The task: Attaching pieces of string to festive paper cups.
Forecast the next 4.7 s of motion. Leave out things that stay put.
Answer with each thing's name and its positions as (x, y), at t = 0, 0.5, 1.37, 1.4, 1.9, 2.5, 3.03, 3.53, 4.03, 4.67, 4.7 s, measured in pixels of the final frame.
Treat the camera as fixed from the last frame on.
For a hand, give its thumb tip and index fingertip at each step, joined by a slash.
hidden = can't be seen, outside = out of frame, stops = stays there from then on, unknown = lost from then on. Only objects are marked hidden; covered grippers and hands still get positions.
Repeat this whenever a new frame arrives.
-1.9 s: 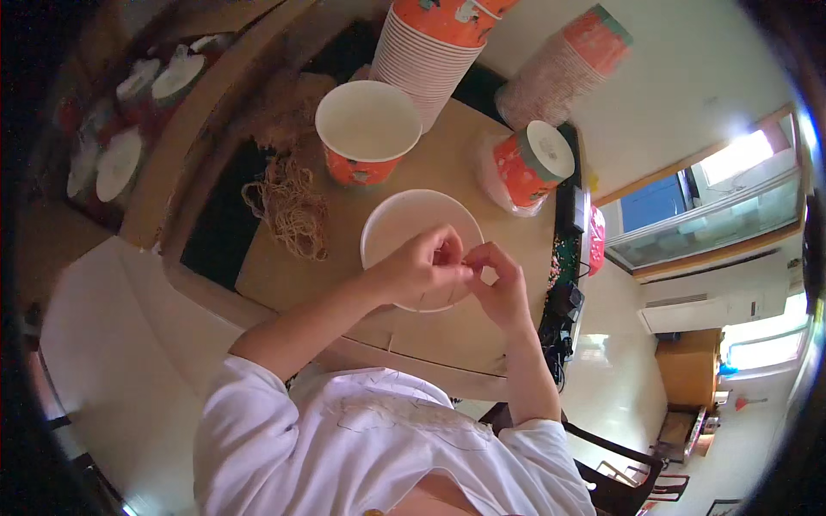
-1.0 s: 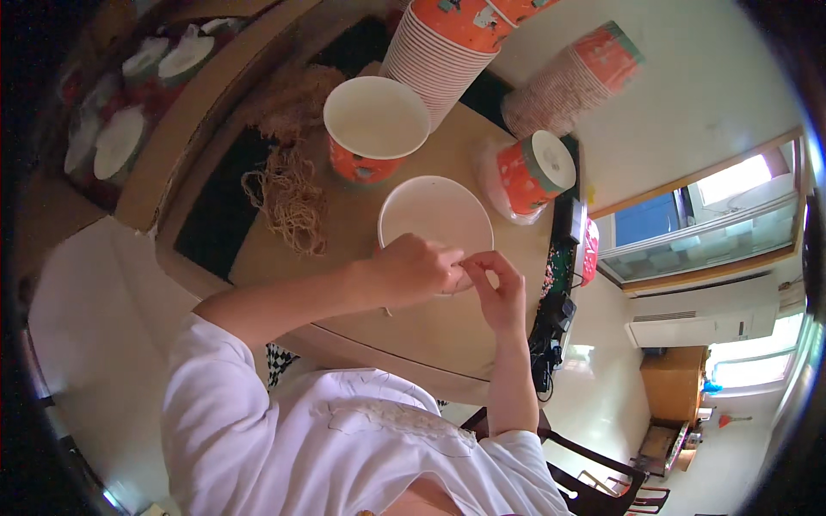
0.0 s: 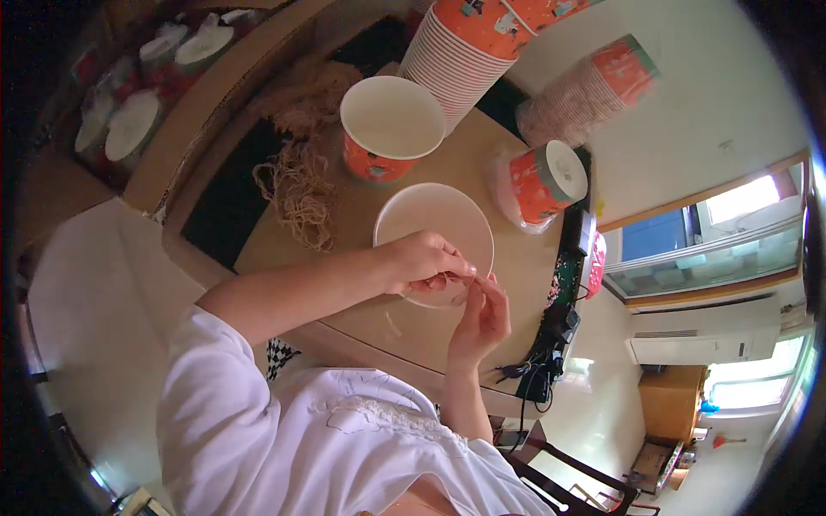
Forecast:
orange Halloween paper cup: (436, 224) (431, 224) (426, 227) (426, 227) (423, 224) (429, 226) (427, 224) (430, 222) (433, 224) (458, 259) (457, 258)
piece of twine: (457, 288) (459, 287) (466, 279) (466, 279) (457, 274) (460, 273) (461, 270) (469, 271) (473, 281) (469, 259) (468, 257)
left hand: (473, 269)/(466, 279) (474, 267)/(466, 279) (458, 273)/(464, 269) (458, 274)/(464, 270) (457, 266)/(453, 264) (459, 268)/(455, 265) (459, 266)/(451, 266) (467, 263)/(457, 259) (464, 282)/(462, 275) (475, 215)/(475, 211) (474, 216)/(475, 210)
right hand: (472, 288)/(473, 283) (469, 287)/(473, 279) (465, 283)/(467, 282) (465, 283)/(466, 283) (454, 283)/(461, 282) (458, 281)/(461, 280) (457, 283)/(458, 284) (466, 280)/(468, 277) (467, 291)/(473, 286) (455, 310)/(459, 307) (454, 310)/(458, 306)

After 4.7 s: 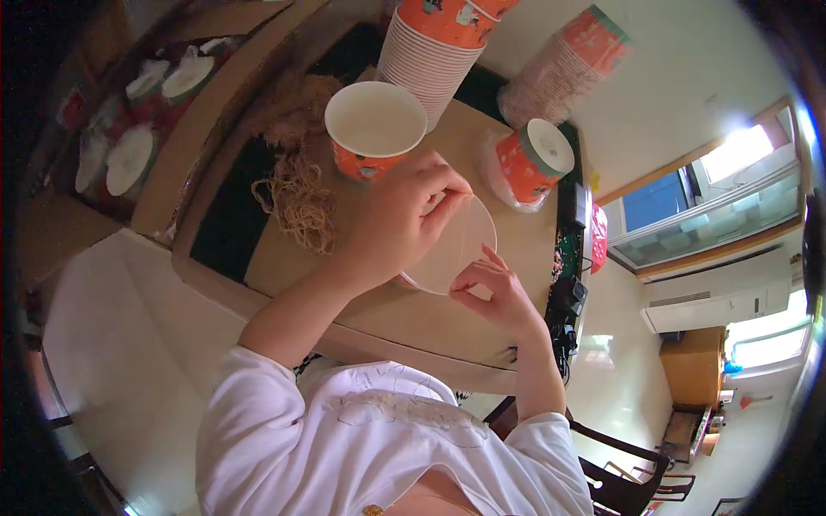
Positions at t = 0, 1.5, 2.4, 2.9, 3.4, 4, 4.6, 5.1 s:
orange Halloween paper cup: (454, 243) (444, 215) (472, 269) (489, 280) (496, 283) (495, 280) (461, 255) (443, 240)
piece of twine: (462, 239) (486, 295) (537, 228) (565, 180) (561, 181) (578, 216) (457, 319) (389, 239)
left hand: (459, 197)/(459, 191) (400, 234)/(388, 221) (428, 255)/(427, 248) (447, 260)/(459, 254) (454, 262)/(467, 259) (460, 296)/(464, 284) (440, 310)/(439, 299) (469, 295)/(473, 280)
right hand: (458, 293)/(461, 289) (538, 287)/(535, 288) (705, 162)/(690, 151) (686, 60)/(662, 43) (680, 61)/(657, 43) (730, 154)/(705, 112) (518, 304)/(515, 313) (489, 292)/(486, 293)

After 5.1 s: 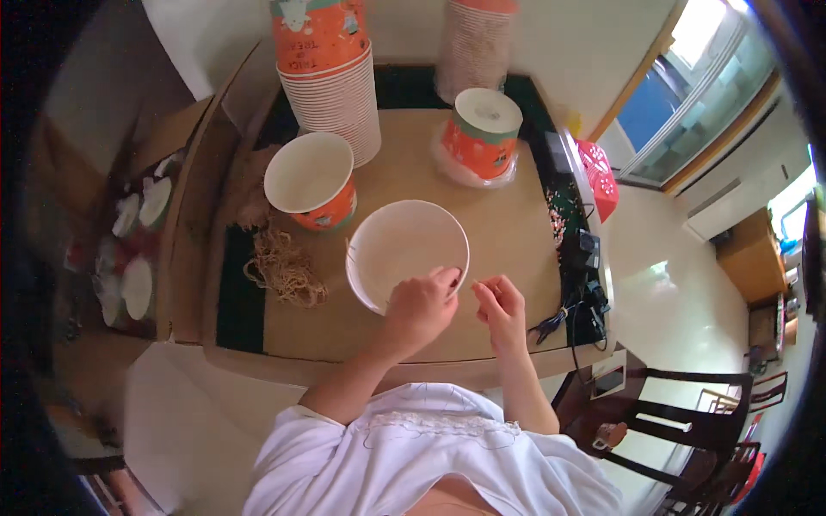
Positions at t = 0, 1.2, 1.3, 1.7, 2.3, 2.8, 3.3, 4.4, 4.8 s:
orange Halloween paper cup: (408, 255) (401, 259) (400, 259) (415, 264) (428, 267) (425, 268) (427, 275) (399, 281) (392, 272)
piece of twine: (361, 273) (350, 270) (349, 273) (371, 291) (383, 276) (383, 279) (423, 299) (396, 295) (437, 297)
left hand: (454, 297)/(453, 281) (446, 290)/(444, 289) (448, 289)/(444, 286) (449, 276)/(446, 274) (458, 321)/(452, 296) (445, 333)/(452, 320) (375, 309)/(384, 299) (449, 327)/(451, 320) (431, 303)/(423, 298)
right hand: (478, 285)/(476, 287) (452, 295)/(452, 294) (455, 299)/(454, 302) (466, 289)/(463, 280) (468, 283)/(468, 278) (467, 289)/(466, 284) (475, 290)/(467, 288) (453, 299)/(449, 291) (453, 299)/(451, 293)

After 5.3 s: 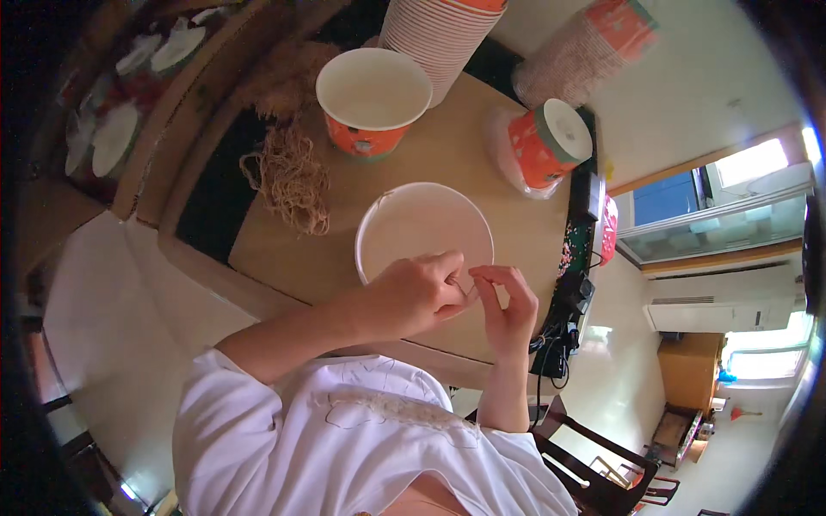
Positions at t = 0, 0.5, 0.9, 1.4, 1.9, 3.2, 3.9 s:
piece of twine: (466, 289) (473, 271) (467, 279) (394, 215) (410, 211) (387, 219) (395, 221)
left hand: (457, 308)/(458, 302) (462, 300)/(456, 293) (463, 288)/(456, 289) (464, 270)/(460, 283) (450, 288)/(453, 284) (452, 277)/(448, 272) (453, 275)/(449, 272)
right hand: (480, 283)/(479, 275) (476, 283)/(476, 276) (467, 287)/(469, 282) (460, 286)/(466, 276) (461, 292)/(466, 281) (450, 292)/(461, 286) (455, 289)/(460, 288)

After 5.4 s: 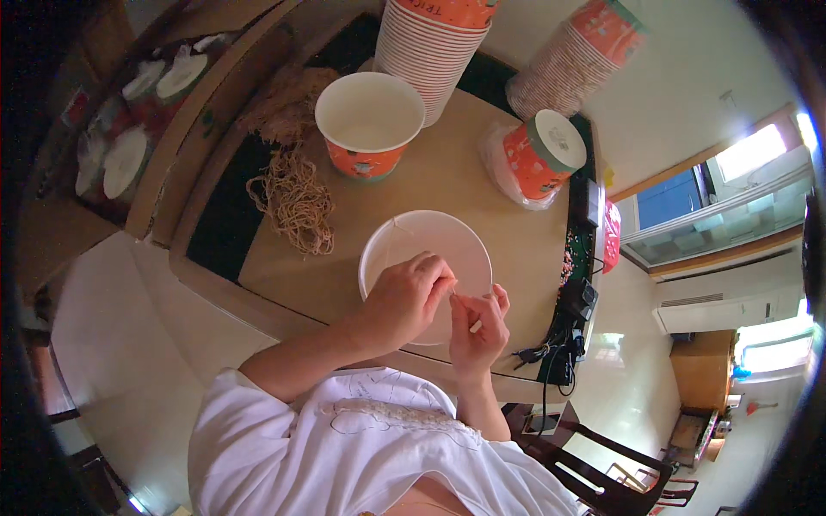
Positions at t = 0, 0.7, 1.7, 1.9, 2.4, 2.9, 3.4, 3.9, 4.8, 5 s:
orange Halloween paper cup: (429, 248) (428, 239) (423, 313) (425, 285) (420, 304) (465, 260) (602, 112) (555, 139) (543, 144) (539, 148)
piece of twine: (413, 236) (468, 284) (468, 256) (487, 260) (352, 287) hidden hidden hidden hidden hidden
left hand: (450, 284)/(445, 282) (457, 287)/(455, 282) (462, 262)/(461, 251) (391, 236)/(398, 216) (391, 245)/(391, 247) (443, 197)/(431, 190) (603, 115)/(617, 88) (500, 174)/(507, 168) (462, 228)/(469, 218) (433, 265)/(440, 254)
right hand: (455, 299)/(458, 301) (470, 297)/(472, 289) (471, 277)/(480, 255) (487, 257)/(486, 249) (471, 253)/(466, 248) (520, 246)/(506, 222) (616, 146)/(618, 128) (591, 151)/(587, 142) (552, 163)/(549, 145) (552, 162)/(548, 145)

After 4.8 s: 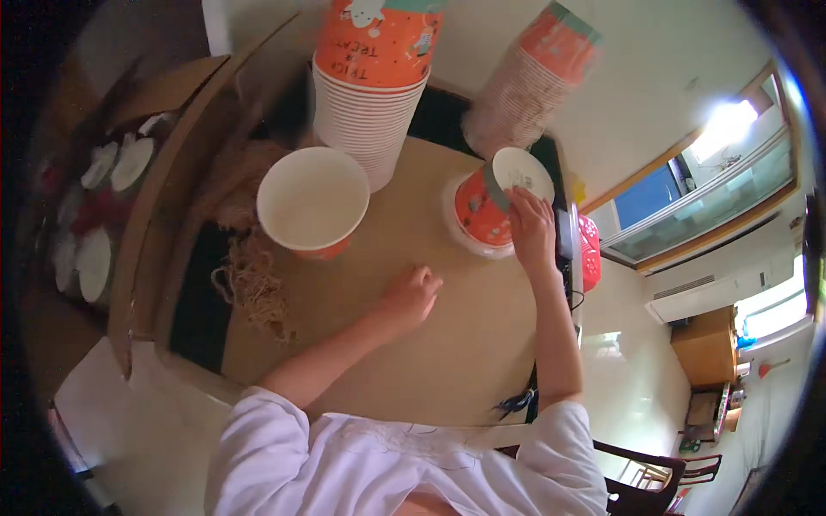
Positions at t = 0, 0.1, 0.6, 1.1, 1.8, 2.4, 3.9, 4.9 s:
orange Halloween paper cup: (314, 204) (314, 204) (329, 200) (413, 290) stops
piece of twine: hidden hidden hidden hidden hidden (286, 266) (370, 315) (417, 364)
left hand: (430, 290)/(435, 278) (404, 333)/(410, 321) (317, 372)/(317, 368) (263, 323)/(259, 319) (279, 301)/(281, 297) (277, 248)/(275, 246) (277, 279)/(276, 269) (393, 383)/(384, 388)
right hand: (515, 210)/(509, 192) (515, 208)/(509, 189) (362, 248)/(343, 227) (415, 349)/(410, 331) (395, 404)/(388, 397) (396, 407)/(389, 399) (750, 388)/(751, 381) (397, 395)/(400, 389)

